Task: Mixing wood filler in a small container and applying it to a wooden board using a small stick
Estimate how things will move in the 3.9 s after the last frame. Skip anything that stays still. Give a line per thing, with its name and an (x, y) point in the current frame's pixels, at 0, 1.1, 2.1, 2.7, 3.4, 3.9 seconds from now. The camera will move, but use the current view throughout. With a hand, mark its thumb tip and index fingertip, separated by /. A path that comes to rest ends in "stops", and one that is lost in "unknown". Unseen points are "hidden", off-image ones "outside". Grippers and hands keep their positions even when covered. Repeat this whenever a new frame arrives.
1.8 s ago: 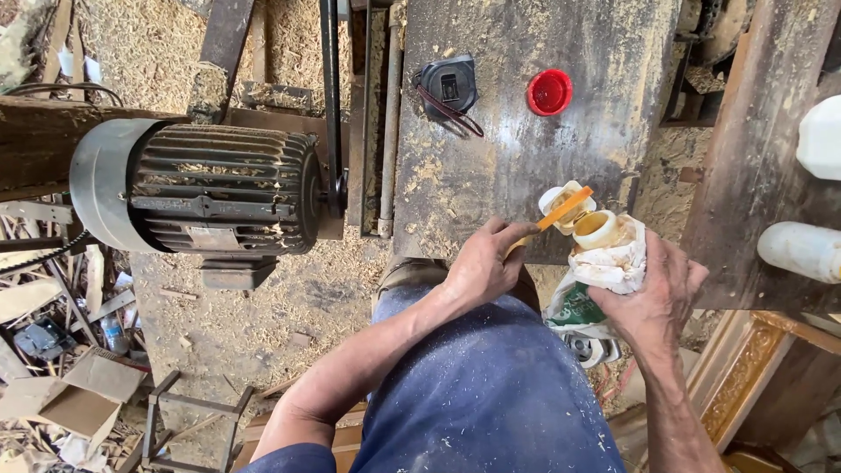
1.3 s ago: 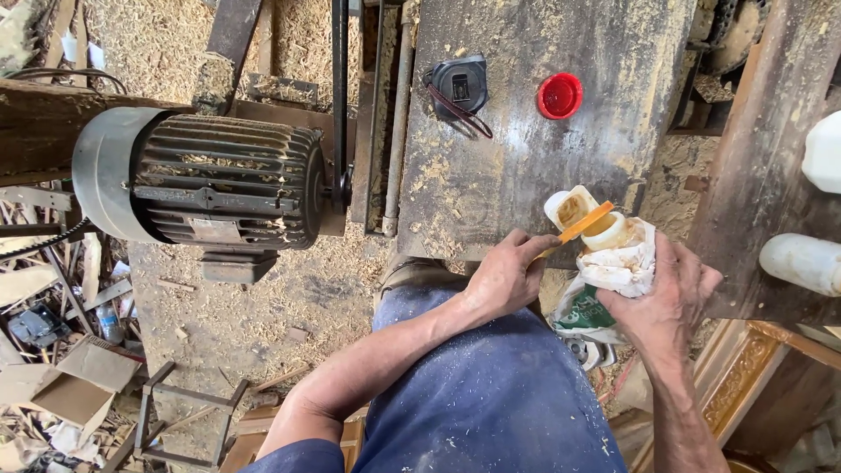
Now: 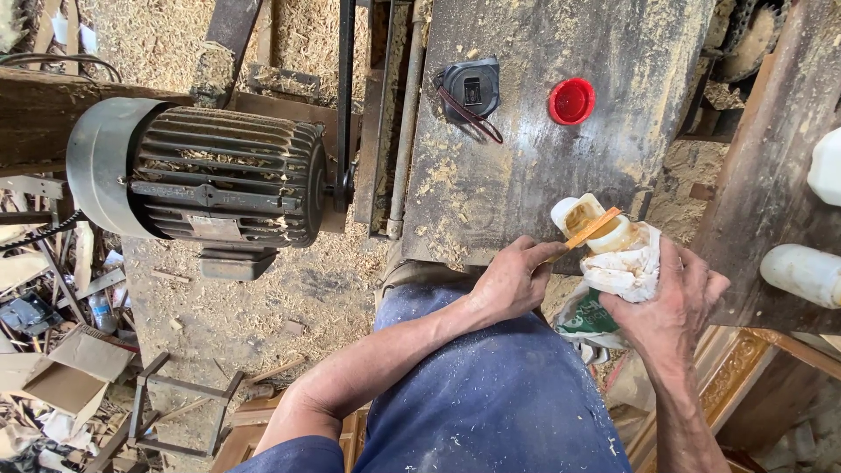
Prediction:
small wooden stick: (574, 240) (568, 224) (593, 245) stops
bottle wrapped in a white plastic bag: (620, 261) (673, 309) (710, 244) (718, 228) (733, 222) (816, 305)
red bottle cap: (570, 101) (570, 101) (568, 102) outside outside outside
left hand: (547, 264)/(566, 246) (520, 236)/(551, 227) (584, 132)/(581, 72) outside outside outside
right hand: (603, 294)/(657, 241) (649, 310)/(758, 301) (756, 279)/(834, 230) (772, 255)/outside (805, 262)/outside outside

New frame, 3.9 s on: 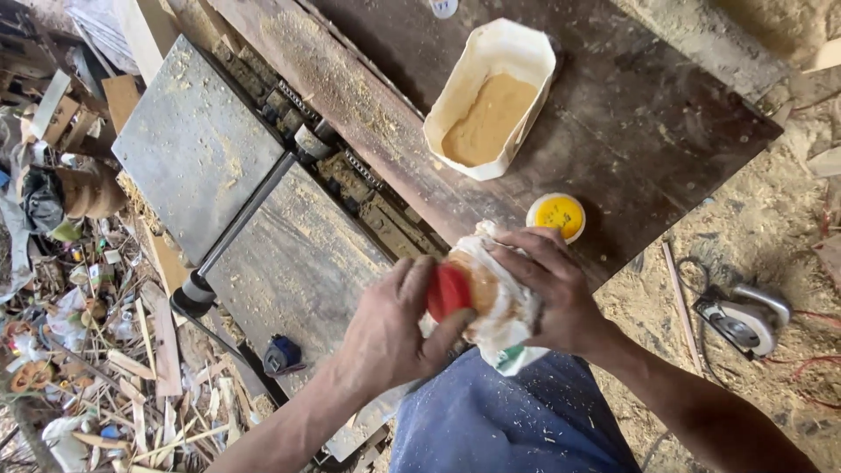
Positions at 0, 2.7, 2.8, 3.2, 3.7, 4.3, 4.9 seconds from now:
small wooden stick: (351, 390) (351, 390) (360, 381) (308, 413) (301, 413) (282, 438) outside
bottle wrapped in a white plastic bag: (491, 292) (536, 177) stops
small white square filler cup: (379, 357) (379, 357) (379, 357) (381, 361) (367, 380) (360, 387) (359, 404)
left hand: (474, 320)/(441, 270) (382, 395)/(362, 375) (378, 394)/(367, 379) (341, 407)/(346, 394) (328, 428)/(335, 406) (313, 443)/(333, 424) (322, 447)/(328, 430)
right hand: (487, 319)/(489, 250) (533, 303)/(505, 287) (436, 347)/(412, 309) (390, 372)/(370, 345) (377, 386)/(353, 363) (368, 394)/(349, 371) (364, 418)/(347, 388)

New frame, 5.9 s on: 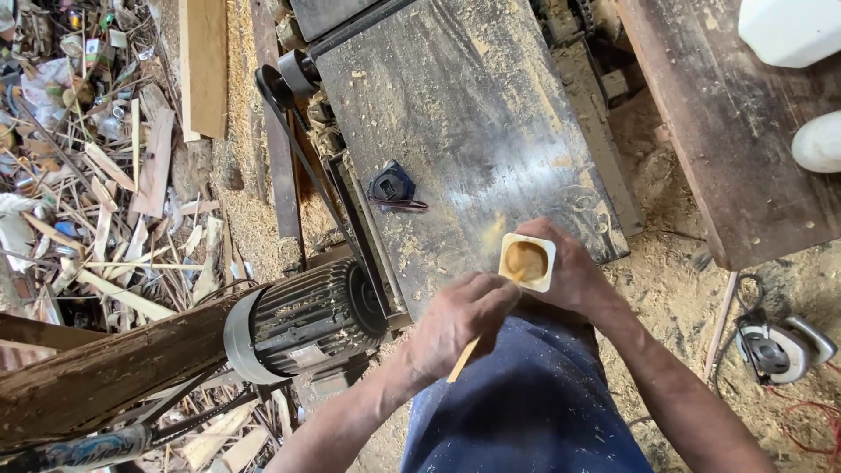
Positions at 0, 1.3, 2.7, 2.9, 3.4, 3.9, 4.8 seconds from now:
small wooden stick: (482, 328) (492, 317) (486, 321) (485, 311) (489, 332) (498, 335) (486, 332)
small white square filler cup: (527, 261) (539, 258) (543, 266) (550, 262) (542, 265) (551, 262) (523, 242)
left hand: (508, 297)/(521, 290) (527, 286)/(538, 270) (516, 293)/(534, 278) (513, 301)/(530, 289) (526, 302)/(540, 292) (522, 304)/(540, 301) (508, 288)/(521, 278)
right hand: (510, 282)/(514, 241) (522, 278)/(526, 233) (521, 279)/(528, 243) (534, 272)/(541, 236) (530, 272)/(533, 240) (533, 271)/(538, 241) (510, 253)/(505, 222)

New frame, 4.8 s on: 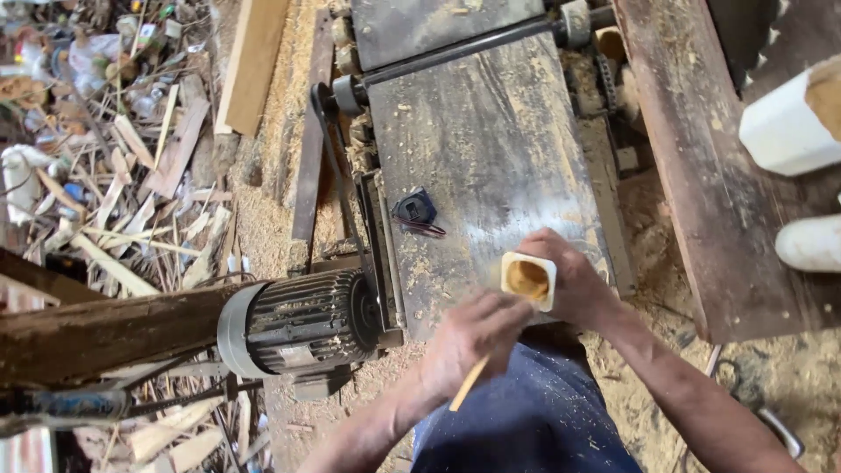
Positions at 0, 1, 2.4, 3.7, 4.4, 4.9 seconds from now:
small wooden stick: (488, 351) (529, 433) (408, 463) outside outside outside
small white square filler cup: (528, 280) (518, 306) (414, 386) (413, 402) (441, 465) outside
left hand: (513, 315)/(528, 307) (526, 389)/(518, 365) outside outside outside outside
right hand: (516, 287)/(517, 258) (489, 277)/(483, 304) (382, 371)/(388, 390) (377, 396)/(390, 412) outside outside

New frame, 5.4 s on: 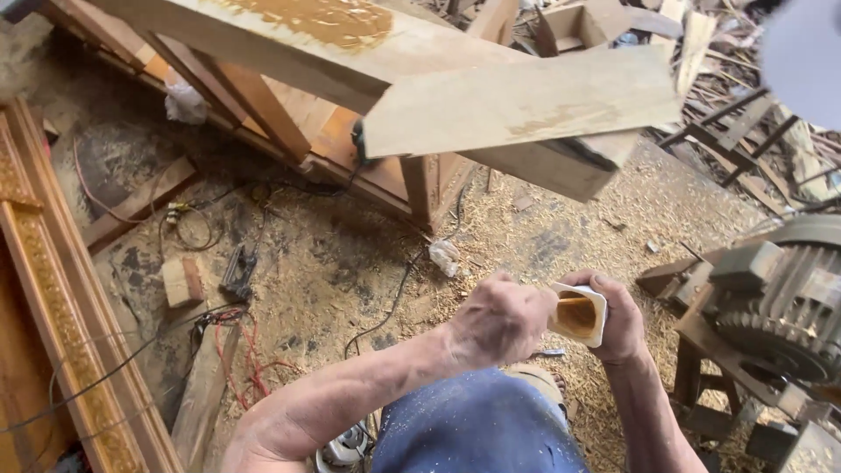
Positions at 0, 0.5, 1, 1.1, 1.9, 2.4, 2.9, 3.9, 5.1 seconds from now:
small wooden stick: (557, 301) (485, 218) (416, 140) (415, 137) (383, 43) (386, 32) (399, 77) (377, 43) (384, 47)
small white square filler cup: (577, 314) (499, 252) (460, 172) (464, 152) (436, 84) (447, 87) (443, 77) (487, 92) (481, 84)
left hand: (545, 316)/(536, 329) (470, 272)/(449, 285) (411, 147)/(422, 154) (406, 145)/(419, 140) (374, 48)/(379, 55) (381, 35)/(384, 35) (391, 77)/(402, 78) (358, 60)/(367, 41) (374, 64)/(378, 50)
right hand: (602, 279)/(568, 281) (515, 218)/(490, 233) (473, 130)/(452, 152) (471, 116)/(450, 141) (454, 46)/(431, 68) (470, 51)/(451, 65) (466, 49)/(449, 59) (514, 78)/(496, 78) (507, 66)/(490, 68)

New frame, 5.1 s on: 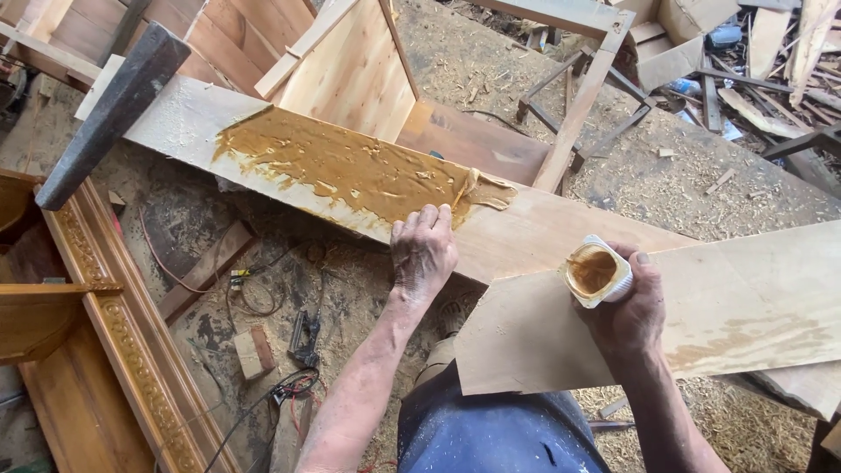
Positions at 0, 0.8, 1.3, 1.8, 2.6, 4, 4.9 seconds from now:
small wooden stick: (453, 205) (422, 229) (491, 243) (495, 220) (518, 224) (458, 271) (512, 311)
small white square filler cup: (595, 272) (597, 274) (606, 276) (608, 279) (613, 276) (611, 277) (595, 301)
left hand: (443, 227)/(446, 210) (416, 254)/(424, 240) (478, 261)/(477, 247) (480, 263)/(487, 242) (497, 254)/(508, 240) (452, 279)/(444, 271) (496, 320)/(494, 323)
right hand: (636, 256)/(607, 247) (636, 255)/(606, 248) (636, 257)/(616, 253) (648, 259)/(618, 252) (643, 259)/(623, 258) (634, 260)/(619, 253) (619, 255)/(578, 262)

